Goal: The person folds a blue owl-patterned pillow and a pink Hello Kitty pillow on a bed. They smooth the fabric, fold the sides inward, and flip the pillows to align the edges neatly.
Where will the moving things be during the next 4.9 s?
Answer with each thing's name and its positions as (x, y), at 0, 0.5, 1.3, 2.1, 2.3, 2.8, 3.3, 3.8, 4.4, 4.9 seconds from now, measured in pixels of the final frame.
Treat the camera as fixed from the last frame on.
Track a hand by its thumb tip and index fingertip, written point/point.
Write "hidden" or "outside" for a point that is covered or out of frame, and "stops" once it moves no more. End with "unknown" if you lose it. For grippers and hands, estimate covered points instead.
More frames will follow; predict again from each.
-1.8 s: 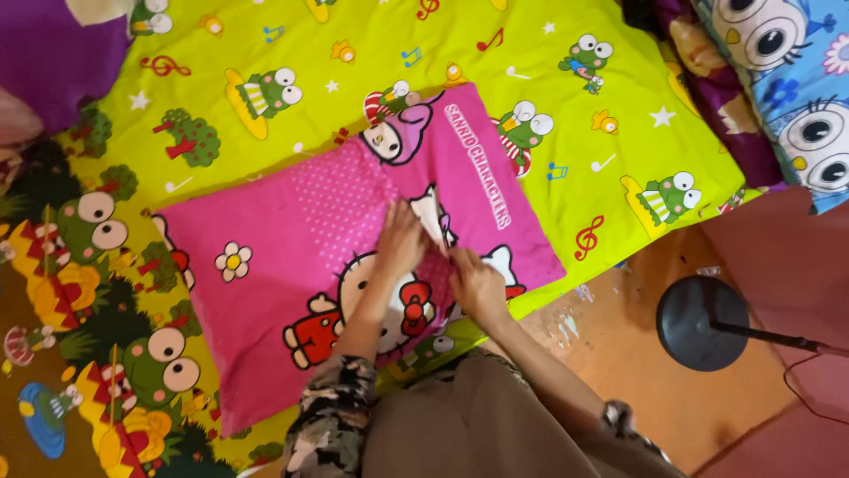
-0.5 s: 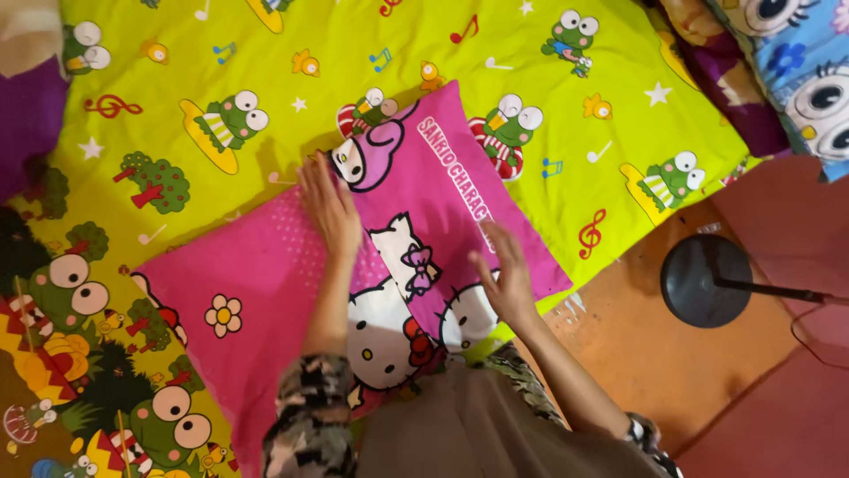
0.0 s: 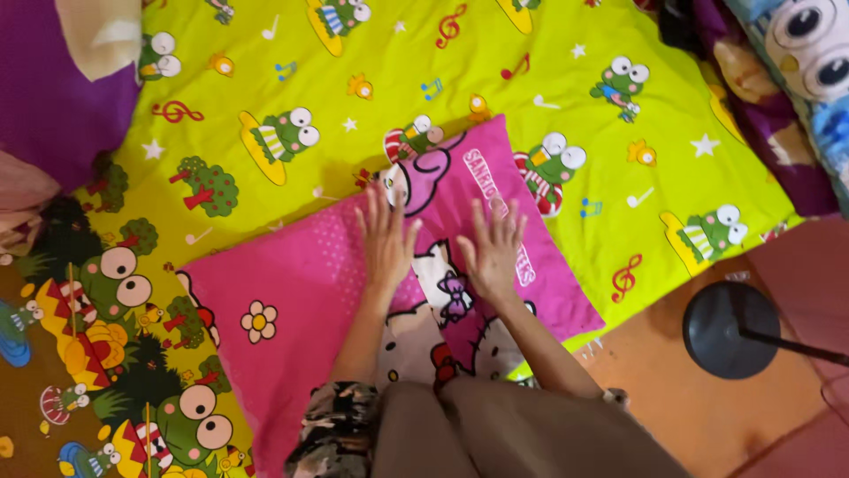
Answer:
left hand: (420, 222)/(397, 188) (361, 224)/(334, 198) (329, 283)/(299, 255) (367, 343)/(341, 312) (349, 356)/(321, 323) (284, 381)/(249, 357) (275, 363)/(241, 339) (264, 327)/(226, 306) (259, 321)/(223, 298) (308, 454)/(267, 390)
right hand: (458, 238)/(476, 202) (432, 198)/(448, 160) (465, 231)/(477, 194) (504, 293)/(527, 266) (494, 292)/(524, 267) (372, 357)/(386, 326) (319, 345)/(327, 306) (291, 310)/(298, 268) (288, 310)/(282, 275) (436, 345)/(449, 316)

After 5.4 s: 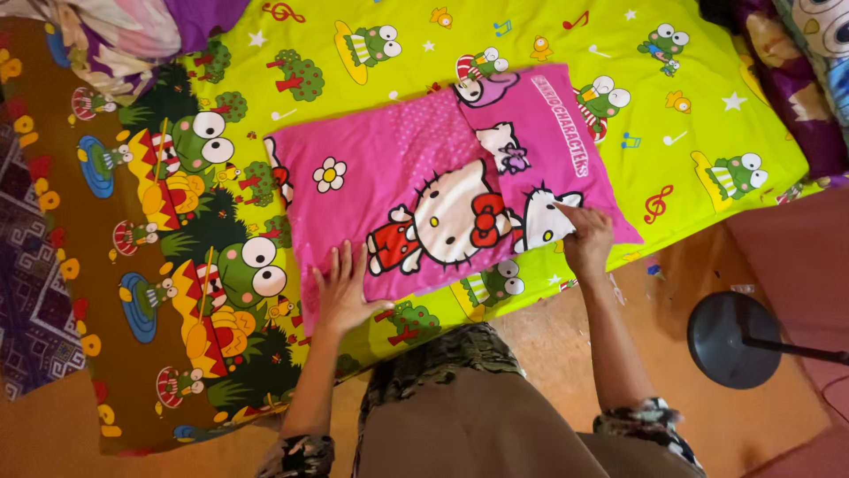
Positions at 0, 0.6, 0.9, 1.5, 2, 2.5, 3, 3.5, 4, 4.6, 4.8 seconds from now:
pink Hello Kitty pillow: (440, 189) (490, 278) (468, 205) (441, 222) stops
left hand: (389, 308)/(361, 246) (290, 330)/(292, 298) (285, 109)/(284, 109) (386, 199)/(358, 172) (352, 186)/(325, 165) (406, 189)/(391, 163) (339, 189)/(313, 177) (382, 198)/(365, 172) (372, 204)/(349, 180) (359, 247)/(340, 222) (360, 266)/(337, 240)
right hand: (574, 233)/(558, 206) (694, 242)/(699, 240) (611, 78)/(615, 86) (457, 169)/(474, 140) (485, 156)/(492, 131) (427, 186)/(426, 160) (504, 147)/(526, 128) (404, 196)/(406, 164) (392, 214)/(391, 181) (407, 242)/(409, 206) (409, 255)/(409, 221)

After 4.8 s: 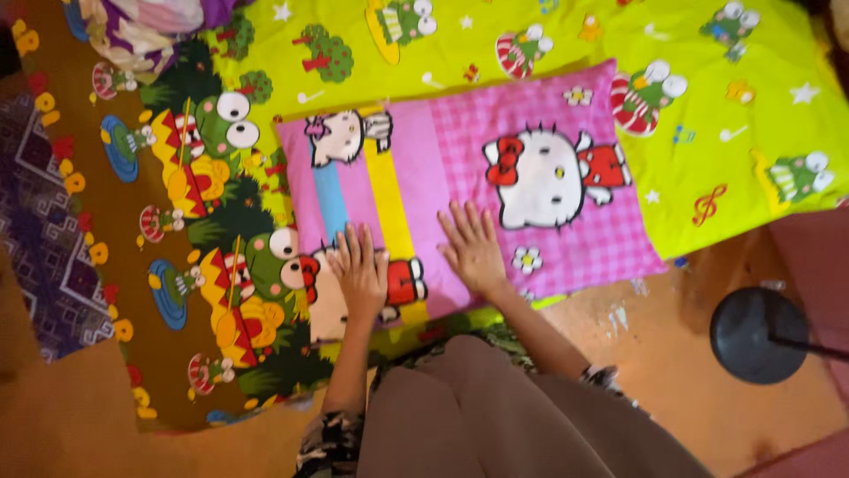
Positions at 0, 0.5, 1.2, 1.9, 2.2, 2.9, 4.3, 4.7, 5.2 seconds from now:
left hand: (385, 252)/(362, 225) (376, 268)/(353, 243) (507, 253)/(493, 215) (566, 173)/(551, 137) (554, 153)/(536, 121) (410, 170)/(374, 153) (364, 184)/(333, 156) (371, 165)/(349, 135) (370, 159)/(350, 133)
right hand: (437, 243)/(440, 207) (415, 279)/(412, 240) (571, 225)/(594, 198) (586, 166)/(608, 132) (575, 140)/(591, 106) (537, 137)/(540, 107) (421, 155)/(437, 124) (393, 152)/(395, 122) (496, 129)/(505, 106)

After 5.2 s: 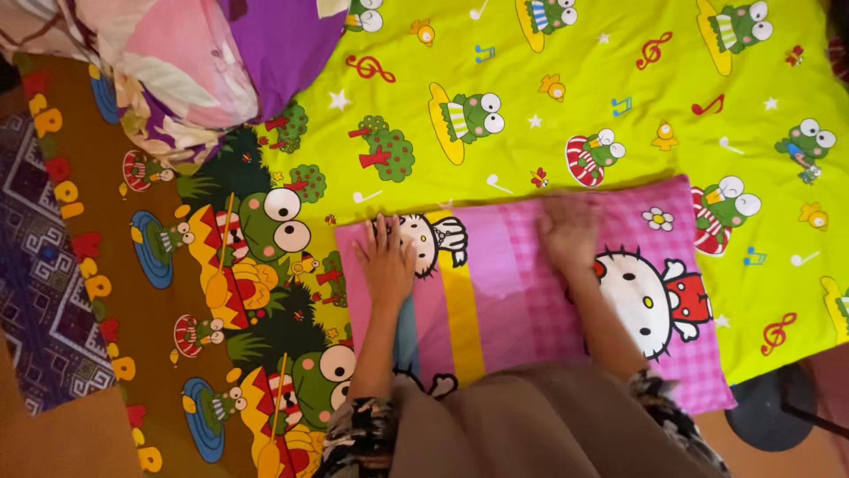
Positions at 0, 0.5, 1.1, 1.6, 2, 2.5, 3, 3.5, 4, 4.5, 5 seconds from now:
left hand: (412, 248)/(391, 220) (433, 289)/(414, 257) (435, 375)/(410, 345) (435, 381)/(412, 352) (475, 370)/(453, 337) (585, 357)/(574, 319) (619, 310)/(609, 275) (567, 264)/(547, 236) (552, 265)/(531, 235) (470, 261)/(443, 242) (566, 313)/(539, 282)
right hand: (539, 218)/(550, 195) (464, 307)/(470, 273) (481, 345)/(482, 314) (502, 359)/(509, 329) (570, 353)/(591, 325) (643, 342)/(676, 322) (625, 312)/(638, 280) (646, 230)/(672, 207) (635, 201)/(658, 178) (602, 210)/(613, 188) (635, 272)/(639, 251)

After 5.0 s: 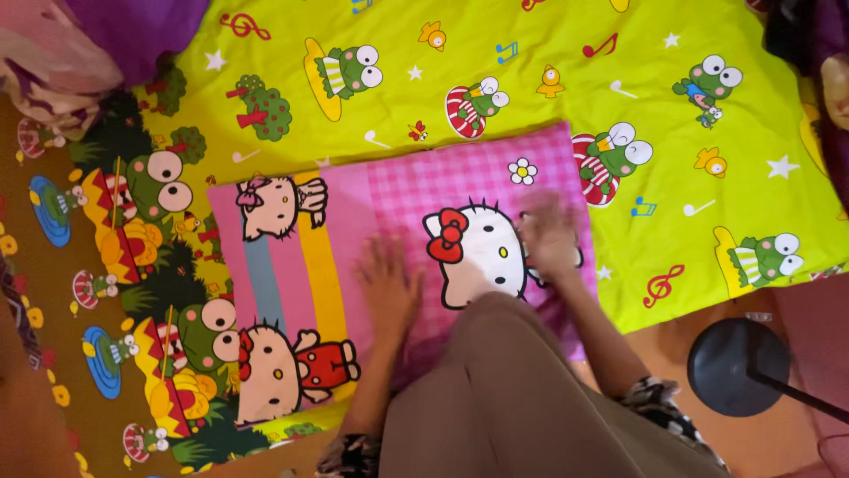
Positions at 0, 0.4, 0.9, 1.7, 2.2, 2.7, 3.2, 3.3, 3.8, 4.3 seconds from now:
left hand: (423, 266)/(394, 234) (427, 276)/(402, 244) (334, 274)/(291, 256) (301, 306)/(277, 276) (296, 312)/(277, 280) (278, 259)/(251, 228) (279, 231)/(252, 200) (275, 227)/(254, 198) (277, 283)/(251, 251) (263, 287)/(233, 259)
right hand: (520, 226)/(528, 204) (473, 280)/(479, 254) (518, 249)/(523, 239) (344, 330)/(349, 298) (309, 292)/(308, 259) (310, 254)/(313, 222) (294, 233)/(291, 201) (316, 225)/(318, 192) (351, 254)/(363, 231) (426, 282)/(449, 262)

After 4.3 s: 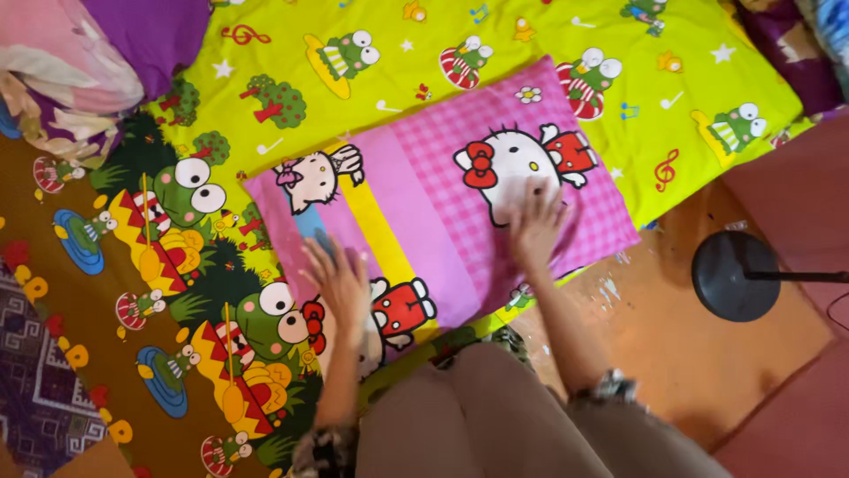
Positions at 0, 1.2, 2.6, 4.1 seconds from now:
pink Hello Kitty pillow: (440, 219) (440, 219) (551, 207) (407, 237)
left hand: (363, 253)/(331, 231) (477, 248)/(455, 221) (534, 263)/(519, 235) (400, 267)/(366, 240)
right hand: (511, 208)/(531, 180) (554, 227)/(573, 194) (718, 199)/(686, 167) (461, 243)/(480, 208)

